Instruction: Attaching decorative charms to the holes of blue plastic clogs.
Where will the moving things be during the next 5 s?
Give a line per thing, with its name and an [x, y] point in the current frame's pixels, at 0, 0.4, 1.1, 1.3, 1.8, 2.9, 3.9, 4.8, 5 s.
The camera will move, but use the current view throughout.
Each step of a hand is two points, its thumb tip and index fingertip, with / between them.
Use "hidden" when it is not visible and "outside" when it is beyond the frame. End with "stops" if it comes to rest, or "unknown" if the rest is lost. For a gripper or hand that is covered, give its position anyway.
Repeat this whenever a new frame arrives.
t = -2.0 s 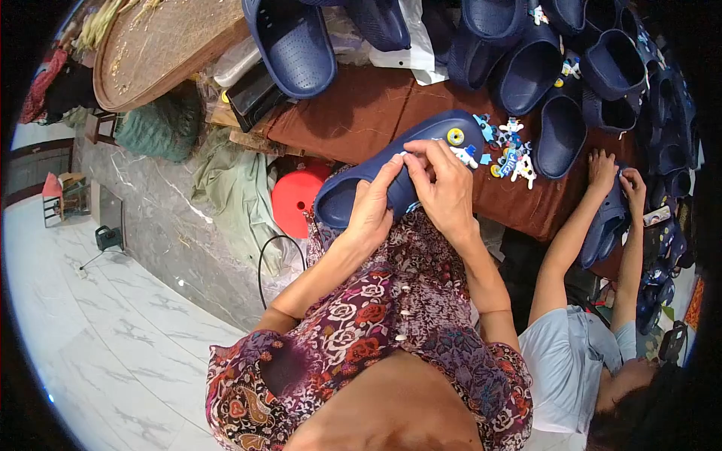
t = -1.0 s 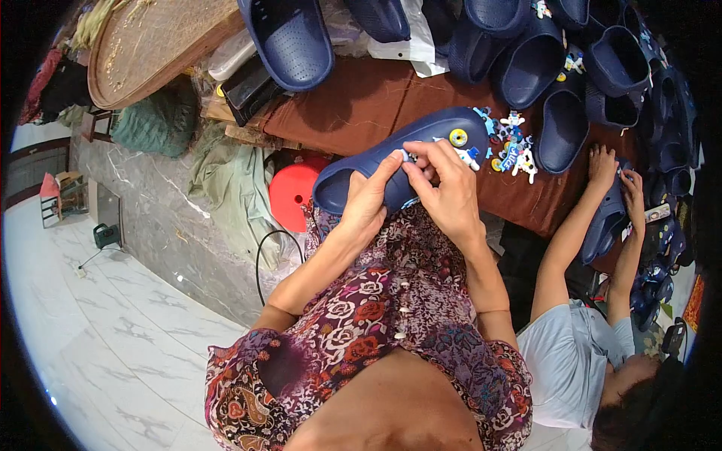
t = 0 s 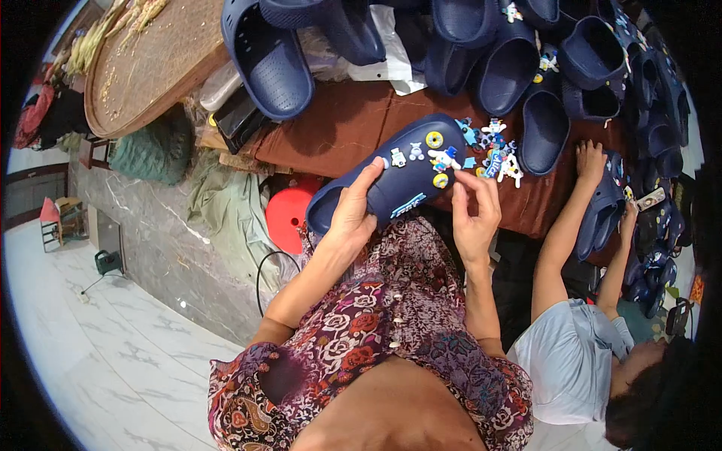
navy clog with cartoon charms: [389, 178] [412, 157] [499, 107] [533, 105] [577, 138] [590, 157] [565, 39] [532, 35] [532, 39]
navy plastic clog: hidden outside outside outside outside outside [372, 147] stops
small pale charm: [384, 163] [375, 145] [427, 95] [481, 77] [539, 91] [553, 109] outside hidden hidden
left hand: [377, 161]/[384, 163] [366, 142]/[387, 141] [414, 105]/[449, 106] [451, 166]/[462, 152] [531, 61]/[519, 32] outside/[517, 4] [329, 212]/[328, 184] [328, 200]/[325, 179] [329, 200]/[320, 180]
right hand: [458, 185]/[458, 174] [432, 211]/[441, 197] [422, 203]/[442, 185] [467, 191]/[490, 168] [508, 203]/[525, 189] [518, 220]/[524, 204] [566, 100]/[563, 105] [520, 45]/[547, 49] [522, 45]/[546, 51]

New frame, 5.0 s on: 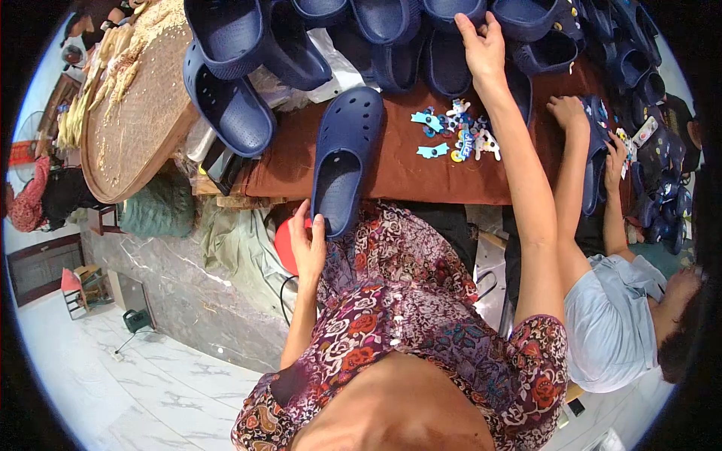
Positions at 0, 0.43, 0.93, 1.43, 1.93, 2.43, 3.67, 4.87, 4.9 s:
blue Alice banner charm: [432, 150] [432, 150] [426, 148] [394, 133] [378, 139] stops
left hand: [318, 219]/[307, 203] [344, 207]/[336, 185] [350, 145]/[357, 141] [352, 140]/[364, 134] [363, 158]/[370, 151] [366, 159]/[373, 160] [368, 161]/[373, 156] [385, 176]/[372, 156] [384, 174]/[372, 154]
right hand: [454, 19]/[483, 16] [458, 98]/[458, 90] [436, 155]/[436, 145] [400, 132]/[395, 126] [384, 138]/[384, 137] [384, 143]/[386, 140] [383, 139]/[387, 138] [458, 166]/[460, 154] [458, 164]/[460, 151]

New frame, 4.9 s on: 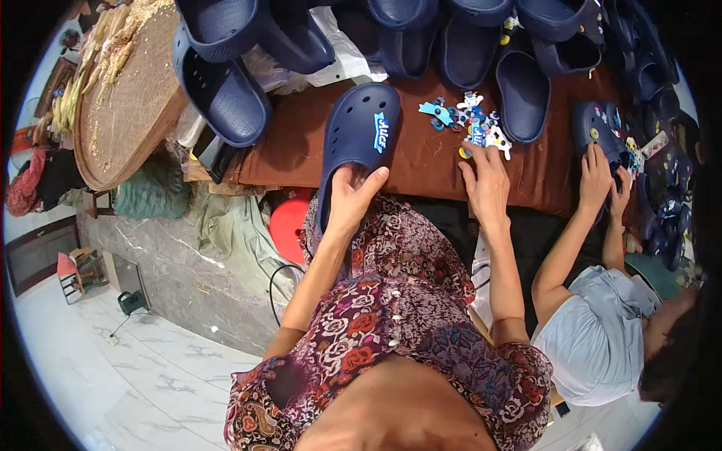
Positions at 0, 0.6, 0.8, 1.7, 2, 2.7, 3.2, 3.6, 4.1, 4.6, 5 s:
navy plastic clog: [357, 151] [359, 154] [355, 162] [360, 169] [361, 173] [361, 176] [363, 177] [362, 179] [361, 177] [360, 174] [358, 172]
blue Alice banner charm: [381, 133] [385, 138] [383, 151] [394, 163] [401, 165] [406, 167] [410, 171] [408, 176] [405, 177] [398, 175] [394, 170]
round yellow charm: [464, 152] [430, 158] [431, 157] [411, 137] [409, 141] [414, 140] [420, 144] [420, 150] [417, 151] [415, 148] [412, 142]
left hand: [386, 170]/[374, 147] [357, 148]/[367, 132] [357, 161]/[365, 143] [369, 174]/[377, 158] [375, 178]/[382, 165] [388, 181]/[391, 172] [393, 188]/[392, 178] [392, 197]/[388, 182] [385, 198]/[384, 186] [377, 187]/[377, 177] [367, 180]/[374, 167]
right hand: [466, 162]/[468, 149] [435, 170]/[429, 157] [440, 171]/[433, 161] [420, 143]/[415, 127] [419, 147]/[413, 133] [419, 149]/[420, 138] [421, 144]/[425, 126] [418, 150]/[417, 123] [414, 149]/[415, 124] [411, 155]/[421, 119] [413, 151]/[423, 118]

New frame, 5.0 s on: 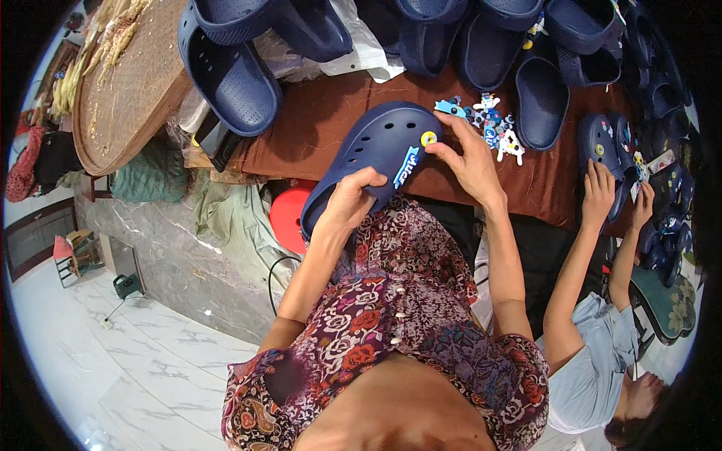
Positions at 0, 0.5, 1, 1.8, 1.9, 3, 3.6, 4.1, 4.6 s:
blue Alice banner charm: [406, 167] [404, 163] [402, 162] [401, 164] [402, 164] [400, 169] [403, 173] [410, 181] [417, 183]
round yellow charm: [429, 140] [425, 138] [422, 135] [421, 136] [421, 137] [422, 142] [426, 148] [432, 156] [434, 160]
round yellow charm: hidden hidden hidden hidden hidden [456, 112] [457, 113] [432, 137] [426, 144]
blue Alice banner charm: [449, 108] [449, 108] [449, 108] [449, 108] [449, 108] [447, 119] [438, 119] stops
left hand: [378, 175]/[386, 162] [378, 169]/[385, 155] [375, 168]/[384, 155] [371, 165]/[379, 150] [372, 166]/[380, 149] [371, 171]/[379, 152] [374, 175]/[380, 160] [385, 183]/[388, 174] [397, 187]/[396, 171]
right hand: [428, 148]/[439, 115] [424, 148]/[430, 133] [406, 173]/[409, 152] [475, 138]/[480, 124] [475, 135]/[480, 122] [464, 129]/[467, 118] [457, 118]/[465, 109] [438, 137]/[437, 128] [436, 146]/[433, 134]

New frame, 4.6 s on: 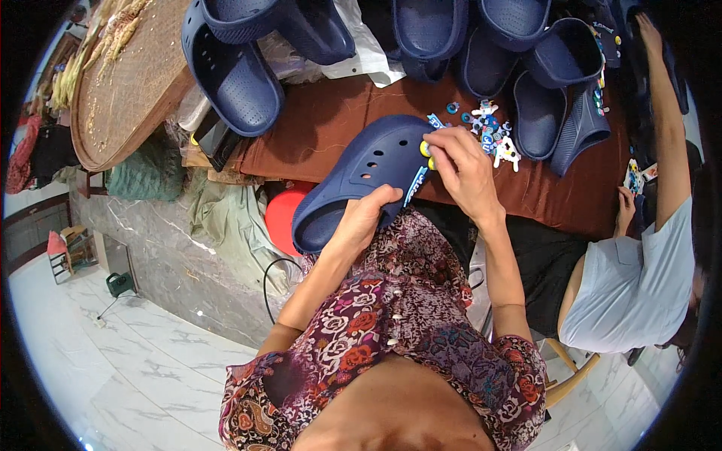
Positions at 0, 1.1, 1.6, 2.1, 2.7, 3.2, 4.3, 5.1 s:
blue Alice banner charm: [415, 186] [423, 185] [423, 187] [416, 182] [411, 187] [395, 178] [411, 192] [409, 196]
round yellow charm: [432, 163] hidden hidden hidden [431, 166] [419, 153] [438, 178] [436, 188]
round yellow charm: [425, 148] [428, 148] [429, 148] [420, 146] [421, 148] [403, 142] [431, 164] hidden
blue Alice banner charm: [435, 122] [435, 122] [435, 122] [435, 122] [440, 125] [443, 127] [387, 143] [362, 167]
left hand: [395, 190]/[395, 174] [409, 196]/[404, 178] [410, 198]/[404, 184] [401, 196]/[396, 181] [391, 195]/[388, 171] [367, 173]/[375, 159] [395, 177]/[386, 156] [379, 159]/[383, 154]
right hand: [434, 150]/[433, 138] [434, 153]/[436, 142] [433, 154]/[438, 145] [424, 149]/[433, 137] [421, 147]/[427, 122] [439, 144]/[444, 125] [412, 140]/[408, 134] [389, 157]/[383, 152]

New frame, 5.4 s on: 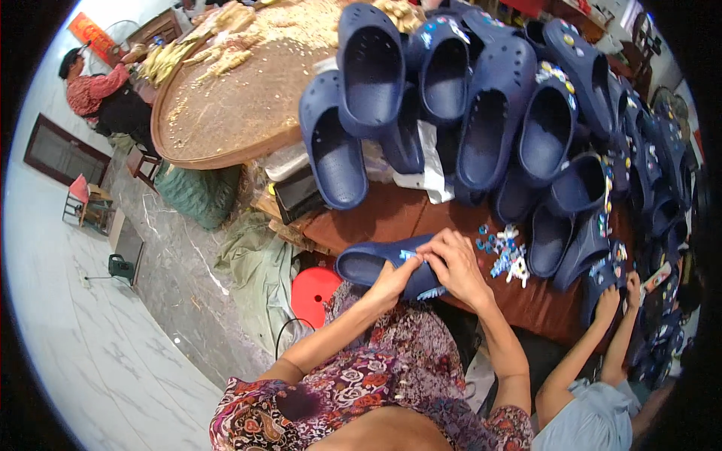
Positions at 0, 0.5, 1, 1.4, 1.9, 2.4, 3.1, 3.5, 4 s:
navy plastic clog: [393, 268] [405, 260] [410, 259] [411, 257] [411, 263] stops
blue Alice banner charm: [432, 293] [426, 284] [434, 277] [434, 274] [431, 278] [431, 277] [431, 278] [431, 281] [433, 289]
round yellow charm: [455, 286] [452, 277] [459, 269] [458, 266] [456, 271] [456, 269] [456, 268] [456, 270] [458, 281]
blue Alice banner charm: [411, 256] [406, 245] [411, 241] [412, 238] [416, 242] [415, 242] [410, 243] [405, 247] [410, 252]
left hand: [418, 257]/[421, 253] [406, 245]/[410, 248] [413, 261]/[416, 252] [413, 253]/[420, 246] [407, 238]/[418, 246] [405, 238]/[418, 241] [405, 246]/[415, 244] [406, 252]/[413, 248] [410, 260]/[418, 255]
right hand: [428, 256]/[424, 251] [495, 256]/[496, 249] [480, 246]/[485, 240] [495, 245]/[495, 240] [520, 283]/[520, 279] [520, 288]/[525, 280] [498, 271]/[506, 262] [513, 257]/[513, 251] [514, 251]/[517, 241]

